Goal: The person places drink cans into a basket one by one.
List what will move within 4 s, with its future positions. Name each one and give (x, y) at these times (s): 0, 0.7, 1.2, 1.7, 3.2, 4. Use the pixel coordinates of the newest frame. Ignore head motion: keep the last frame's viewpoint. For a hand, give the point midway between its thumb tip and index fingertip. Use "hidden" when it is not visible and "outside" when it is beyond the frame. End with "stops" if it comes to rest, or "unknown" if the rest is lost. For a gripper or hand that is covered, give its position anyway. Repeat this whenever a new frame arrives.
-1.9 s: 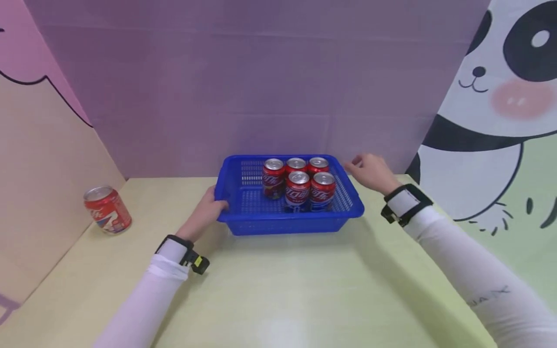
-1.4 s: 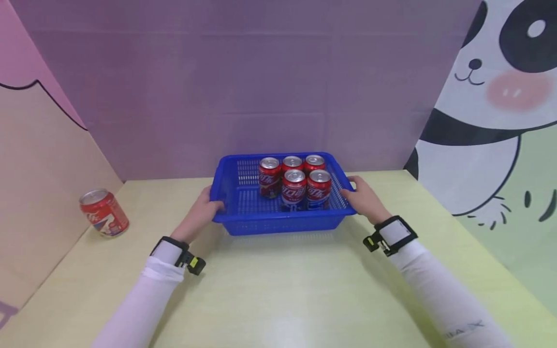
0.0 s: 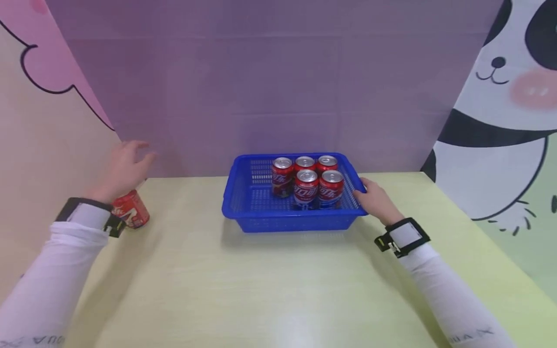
red cola can: (130, 208) (130, 208) (130, 211) (132, 212) (145, 190) (256, 160)
left hand: (156, 149) (146, 173) (149, 193) (145, 204) (156, 188) (264, 162)

